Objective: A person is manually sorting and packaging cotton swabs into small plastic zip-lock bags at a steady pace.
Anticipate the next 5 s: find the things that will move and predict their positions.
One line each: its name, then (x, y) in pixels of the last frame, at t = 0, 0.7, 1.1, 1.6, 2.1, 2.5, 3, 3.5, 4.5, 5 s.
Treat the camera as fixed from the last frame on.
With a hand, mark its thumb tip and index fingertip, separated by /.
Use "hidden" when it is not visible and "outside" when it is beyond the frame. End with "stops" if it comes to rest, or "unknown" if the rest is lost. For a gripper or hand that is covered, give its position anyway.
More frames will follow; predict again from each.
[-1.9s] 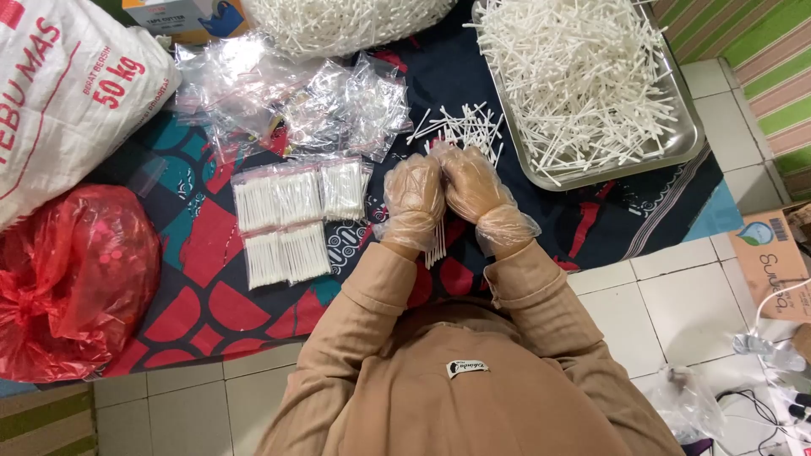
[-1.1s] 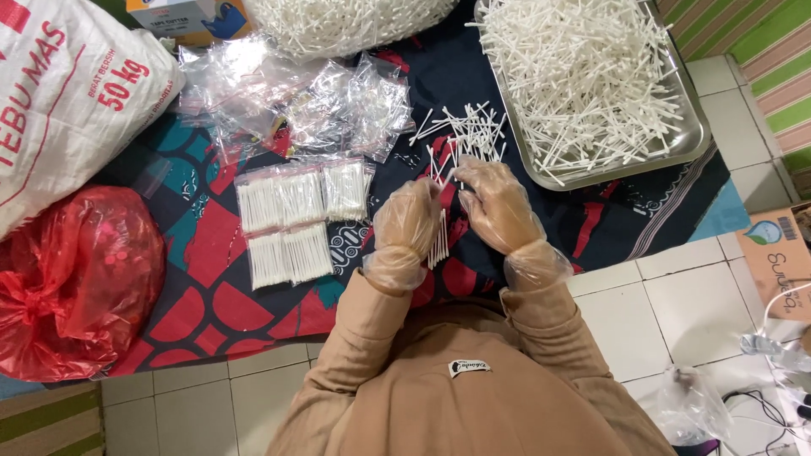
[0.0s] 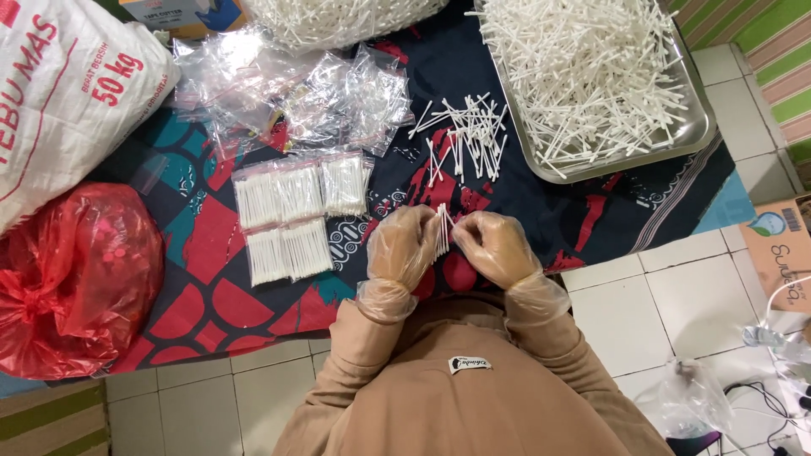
white cotton swab: (438, 170) (440, 163) (449, 179) (461, 210) (455, 205) (448, 214) hidden hidden hidden hidden
white cotton swab: hidden hidden hidden (434, 170) (434, 170) (440, 164) (461, 196) (452, 218) (447, 218) hidden
left hand: (436, 220)/(432, 220) (443, 186)/(421, 189) (444, 195)/(432, 205) (442, 214)/(444, 213) (427, 203)/(420, 204) (436, 182)/(423, 187) (446, 211)/(436, 212) (435, 218)/(435, 219) (431, 216)/(422, 213) (451, 154)/(433, 165)
right hand: (456, 234)/(461, 236) (449, 201)/(448, 193) (450, 191)/(447, 182) (458, 209)/(464, 204) (453, 219)/(456, 211) (453, 213)/(452, 209) (459, 202)/(459, 197) (459, 219)/(465, 216) (454, 218)/(452, 213) (453, 183)/(442, 156)

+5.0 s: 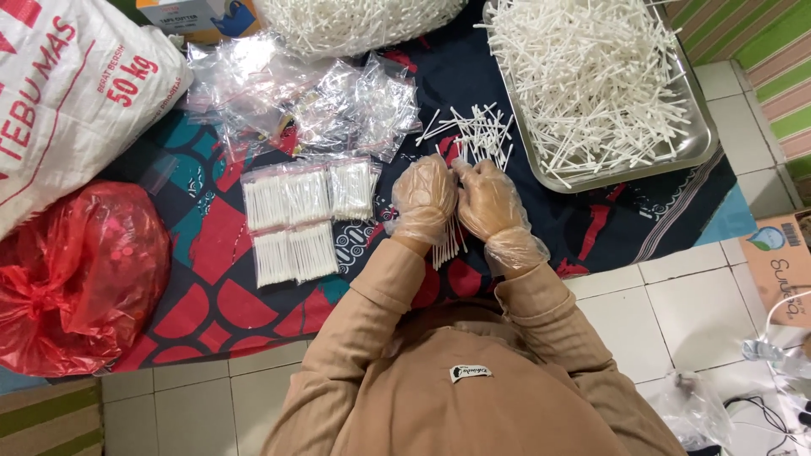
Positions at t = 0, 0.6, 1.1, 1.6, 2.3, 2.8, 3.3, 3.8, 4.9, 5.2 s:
white cotton swab: (440, 157) (434, 169) (454, 205) (454, 231) hidden hidden hidden hidden hidden hidden
white cotton swab: hidden hidden hidden hidden hidden (463, 183) (462, 188) (449, 223) hidden hidden
left hand: (459, 166)/(441, 176) (434, 183)/(421, 190) (454, 220)/(449, 217) (432, 253)/(426, 253) (465, 164)/(448, 168) (455, 172)/(433, 175) (453, 186)/(444, 167) (448, 260)/(428, 268) (435, 226)/(424, 230) (451, 190)/(448, 182)
right hand: (461, 194)/(450, 168) (456, 196)/(455, 173) (458, 203)/(455, 201) (460, 235)/(460, 228) (468, 182)/(477, 183) (478, 189)/(483, 199) (487, 207)/(480, 204) (454, 221)/(451, 216) (470, 202)/(470, 196) (455, 188)/(460, 184)

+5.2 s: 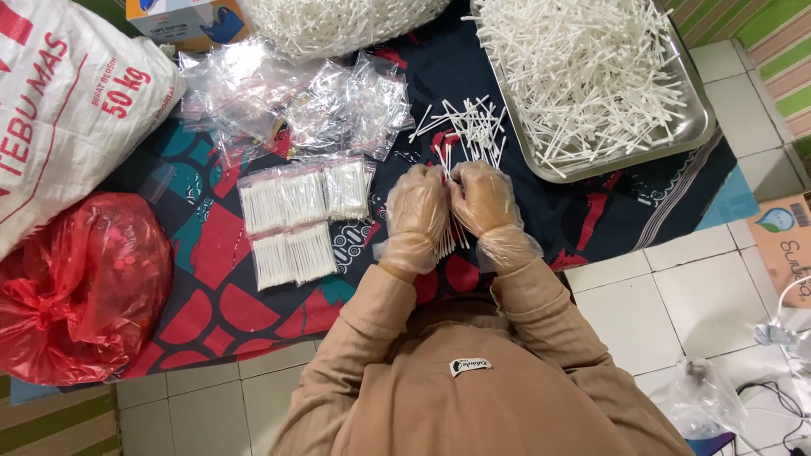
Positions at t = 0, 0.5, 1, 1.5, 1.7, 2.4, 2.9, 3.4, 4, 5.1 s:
small clear zip-lock bag: hidden hidden hidden hidden hidden hidden (375, 106) (377, 91) (421, 147) (450, 228)
white cotton swab: (444, 165) (444, 165) (453, 205) (440, 220) hidden hidden hidden hidden hidden hidden
left hand: (444, 186)/(441, 179) (446, 189)/(431, 149) (447, 212)/(442, 214) (443, 235)/(431, 242) (425, 226)/(416, 229) (399, 159)/(377, 152) (379, 153)/(376, 136) (376, 137)/(372, 113) (403, 158)/(406, 158) (439, 219)/(445, 215)
right hand: (450, 185)/(455, 180) (459, 189)/(467, 186) (472, 211)/(470, 201) (440, 200)/(440, 205) (463, 192)/(458, 198) (411, 135)/(412, 128) (381, 143)/(380, 128) (390, 110)/(372, 103) (433, 154)/(429, 138) (449, 239)/(464, 214)

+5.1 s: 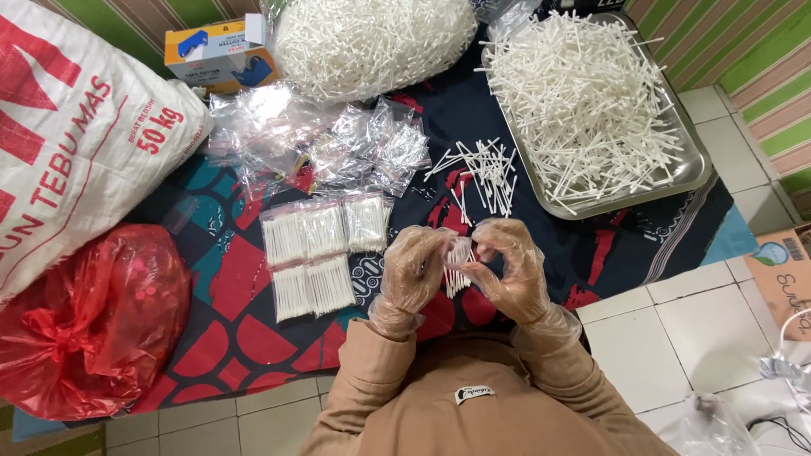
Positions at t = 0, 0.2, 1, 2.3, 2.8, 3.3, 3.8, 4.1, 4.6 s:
small clear zip-lock bag: (459, 251) (457, 258) (453, 253) (432, 246) (437, 242) (447, 254) (433, 244) (430, 257) (433, 269)
small bunch of white cotton swabs: (456, 276) (456, 276) (456, 276) (456, 276) (456, 276) (456, 276) (456, 276) (456, 276) (454, 254)
left hand: (448, 243)/(454, 239) (455, 245)/(459, 237) (430, 225)/(430, 218) (466, 243)/(444, 224) (476, 253)/(447, 223) (485, 252)/(464, 228) (470, 240)/(438, 218) (464, 251)/(444, 233) (466, 263)/(445, 245)
right hand: (459, 261)/(472, 238) (455, 269)/(455, 255) (467, 270)/(476, 274) (460, 251)/(471, 247) (486, 223)/(489, 203) (457, 248)/(457, 245) (459, 247)/(467, 237) (456, 246)/(465, 239) (465, 238)/(473, 242)

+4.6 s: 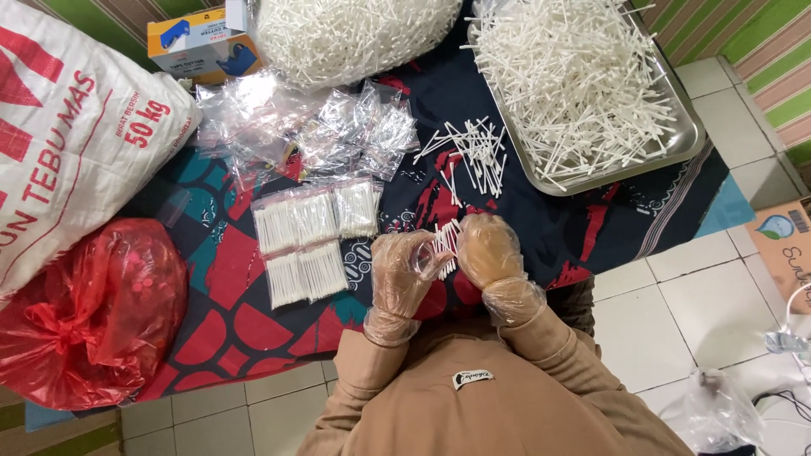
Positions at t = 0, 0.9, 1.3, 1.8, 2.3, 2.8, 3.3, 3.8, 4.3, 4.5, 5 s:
small clear zip-lock bag: (424, 258) (429, 260) (430, 261) (432, 263) (399, 261) (422, 259) (400, 261) (403, 265) (422, 273) (422, 269) (420, 266)
left hand: (458, 251)/(436, 234) (461, 258)/(439, 237) (463, 258)/(442, 239) (448, 241)/(439, 224) (432, 244)/(409, 235) (460, 264)/(435, 237) (436, 259)/(413, 239) (441, 266)/(414, 240) (453, 286)/(442, 244) (461, 277)/(436, 248) (457, 271)/(434, 247)
right hand: (460, 227)/(468, 230) (472, 237)/(468, 227) (483, 217)/(478, 200) (441, 256)/(438, 255) (470, 227)/(474, 221) (466, 237)/(472, 233) (440, 243)/(441, 236) (455, 242)/(449, 230) (431, 257)/(433, 257) (450, 235)/(450, 233) (469, 235)/(470, 234)

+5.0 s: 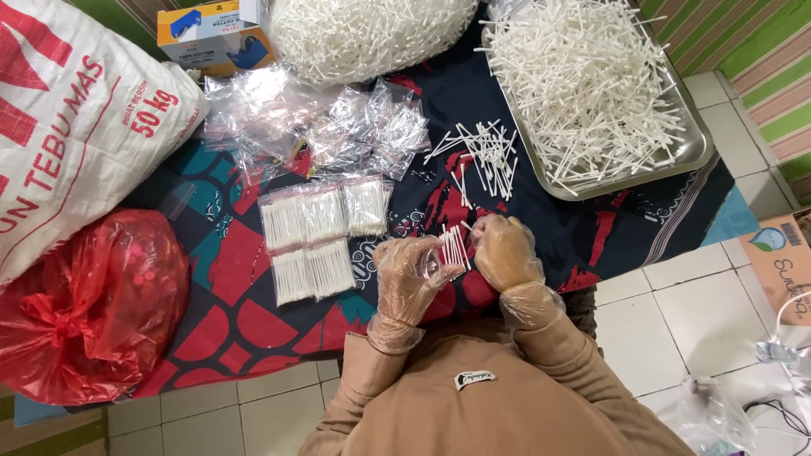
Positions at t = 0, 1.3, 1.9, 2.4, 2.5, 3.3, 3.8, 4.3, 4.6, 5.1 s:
left hand: (467, 270)/(444, 245) (456, 265)/(437, 243) (467, 267)/(441, 245) (470, 270)/(448, 247) (468, 267)/(451, 246) (462, 266)/(441, 245) (462, 264)/(441, 244) (458, 252)/(434, 223) (462, 269)/(442, 246) (456, 262)/(435, 245)
right hand: (475, 234)/(476, 234) (448, 235)/(463, 227) (460, 240)/(458, 229) (491, 226)/(499, 207) (470, 245)/(490, 229) (453, 236)/(462, 234) (462, 232)/(462, 224) (452, 251)/(462, 249) (451, 242)/(445, 238) (468, 239)/(469, 237)

